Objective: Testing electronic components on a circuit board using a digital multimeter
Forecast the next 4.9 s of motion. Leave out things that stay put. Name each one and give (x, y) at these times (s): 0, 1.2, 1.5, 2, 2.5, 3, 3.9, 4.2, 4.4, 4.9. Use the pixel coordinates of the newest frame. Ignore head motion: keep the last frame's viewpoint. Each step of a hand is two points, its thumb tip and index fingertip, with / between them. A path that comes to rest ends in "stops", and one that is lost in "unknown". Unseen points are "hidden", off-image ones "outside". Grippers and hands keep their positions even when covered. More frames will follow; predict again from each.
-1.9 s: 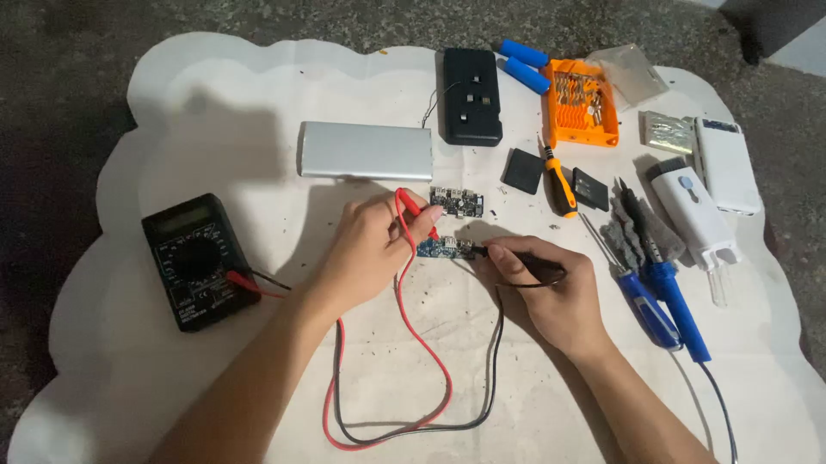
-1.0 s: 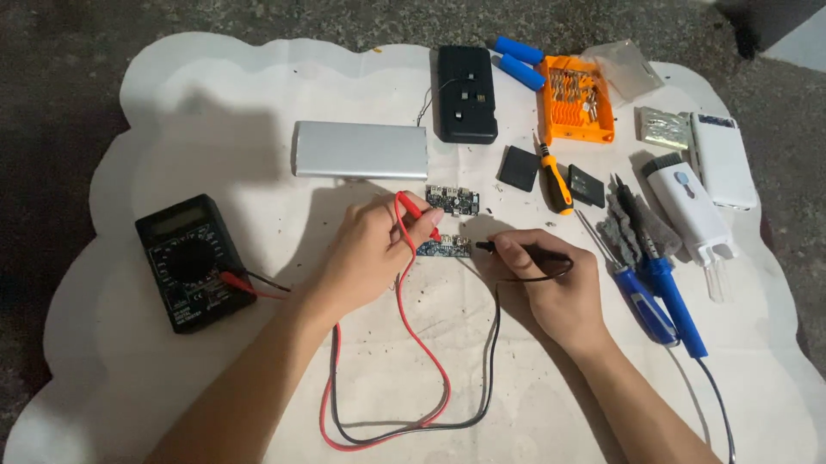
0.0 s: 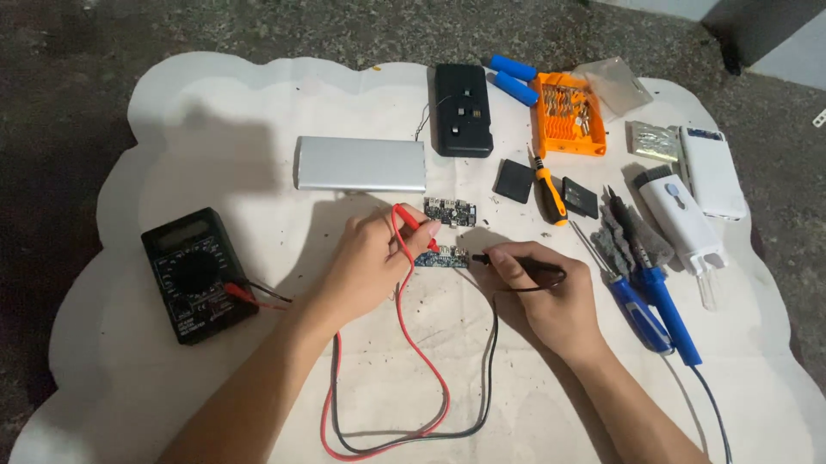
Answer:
red multimeter probe: (414, 226) (425, 232) (432, 235) (432, 231) (430, 234) (434, 238) (439, 245) stops
black multimeter probe: (516, 262) (518, 257) (510, 241) (508, 203) (503, 213) (504, 216) (506, 220) (509, 221) stops
blue circuit board: (440, 259) (440, 259) (440, 259) (440, 259) (448, 258) (455, 261) (460, 264) stops
left hand: (432, 226)/(430, 235) (444, 232)/(441, 236) (448, 237)/(444, 242) (447, 235)/(444, 243) (446, 236)/(446, 239) (452, 239)/(451, 244) (458, 249)/(463, 248) (459, 251)/(462, 254) (457, 256)/(456, 260) (458, 250)/(453, 259)
right hand: (491, 253)/(487, 254) (495, 243)/(492, 248) (488, 228)/(486, 243) (486, 188)/(486, 223) (477, 205)/(482, 234) (478, 213)/(482, 242) (477, 215)/(484, 241) (479, 217)/(487, 244) stops

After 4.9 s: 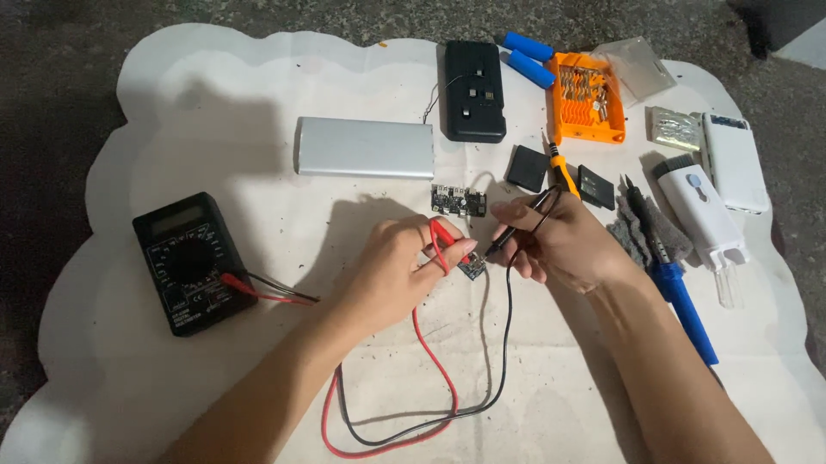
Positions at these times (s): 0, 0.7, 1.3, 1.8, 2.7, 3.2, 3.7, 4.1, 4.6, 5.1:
red multimeter probe: (448, 240) (447, 239) (447, 240) (447, 235) (415, 206) (408, 201) (416, 212) (425, 222) (426, 228) (430, 230)
black multimeter probe: (520, 222) (520, 216) (519, 217) (519, 217) (521, 231) (538, 217) (524, 225) (513, 229) stops
blue circuit board: (470, 264) (470, 264) (470, 264) (470, 264) (459, 254) (453, 257) stops
left hand: (467, 247)/(461, 256) (470, 243)/(466, 249) (467, 244)/(465, 249) (468, 243)/(462, 247) (433, 205)/(430, 211) (427, 200)/(423, 209) (437, 212)/(434, 222) (448, 230)/(446, 237) (451, 233)/(447, 237) (453, 238)/(449, 241)
right hand: (494, 210)/(495, 240) (497, 205)/(495, 232) (493, 204)/(495, 231) (498, 204)/(494, 230) (493, 218)/(500, 250) (516, 195)/(518, 226) (497, 208)/(498, 238) (480, 218)/(481, 243) (478, 217)/(480, 245) (478, 221)/(483, 251)

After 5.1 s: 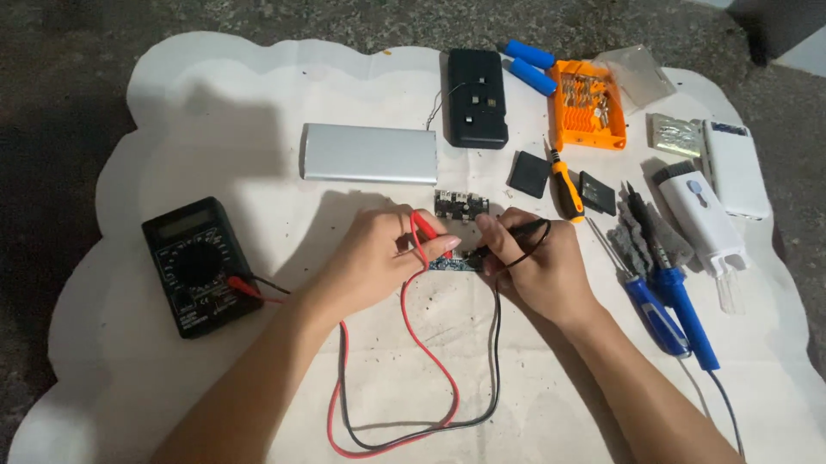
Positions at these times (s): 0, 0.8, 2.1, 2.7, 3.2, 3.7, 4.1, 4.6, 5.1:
red multimeter probe: (431, 235) (433, 234) (429, 235) (425, 232) (421, 232) (422, 231) (414, 227) stops
left hand: (453, 243)/(450, 246) (454, 244)/(449, 247) (449, 244)/(445, 242) (447, 242)/(445, 242) (445, 234)/(438, 242) (445, 233)/(435, 241) (439, 228)/(430, 242) stops
right hand: (478, 226)/(484, 256) (486, 225)/(484, 253) (482, 226)/(485, 256) (484, 222)/(485, 254) (494, 217)/(488, 247) stops

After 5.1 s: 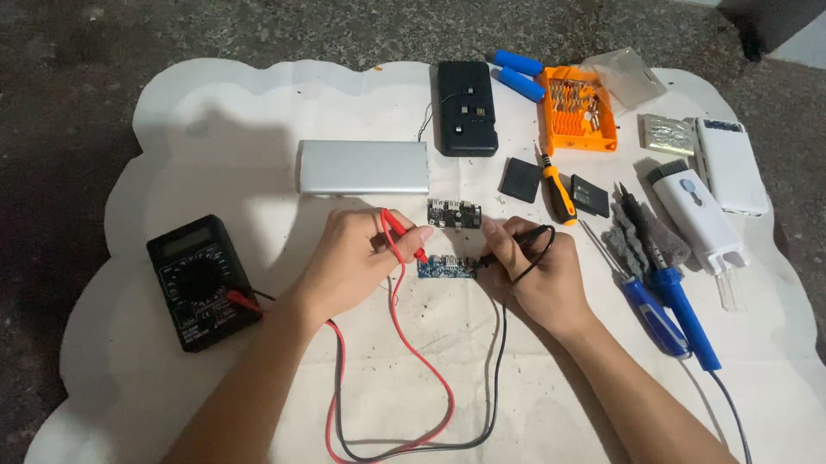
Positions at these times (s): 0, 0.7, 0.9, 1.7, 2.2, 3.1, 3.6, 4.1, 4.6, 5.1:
right hand: (486, 223)/(482, 256) (483, 223)/(480, 256) (492, 218)/(486, 252) (487, 221)/(483, 254) (503, 214)/(497, 251) (493, 221)/(487, 250) (483, 223)/(479, 255) (485, 222)/(481, 254) (480, 222)/(477, 255) (497, 217)/(489, 250)

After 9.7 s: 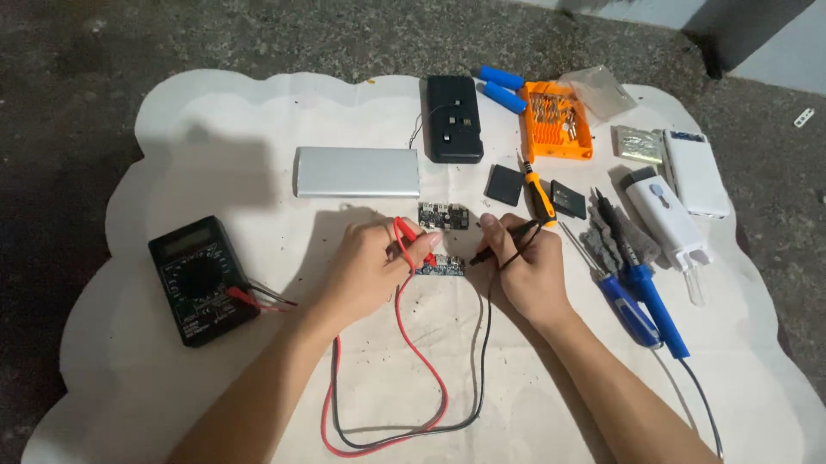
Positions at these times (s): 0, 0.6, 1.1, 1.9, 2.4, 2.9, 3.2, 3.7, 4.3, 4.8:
red multimeter probe: (414, 240) (409, 236) (409, 235) (409, 234) (405, 234) (403, 232) (400, 229) (393, 225) (395, 226) (398, 229)
black multimeter probe: (508, 238) (504, 240) (498, 245) (501, 250) (496, 254) (495, 255) (488, 253) (487, 255) stops
left hand: (432, 238)/(425, 251) (431, 231)/(422, 248) (432, 232)/(423, 249) (428, 232)/(420, 245) (426, 230)/(416, 247) (423, 226)/(414, 245) (422, 220)/(412, 242) (413, 215)/(401, 240) (416, 221)/(404, 241) (417, 225)/(403, 241)
right hand: (483, 217)/(477, 252) (482, 217)/(477, 251) (474, 225)/(469, 256) (482, 227)/(470, 257) (468, 236)/(464, 261) (464, 238)/(464, 267) (461, 239)/(464, 269) (458, 243)/(462, 271) stops

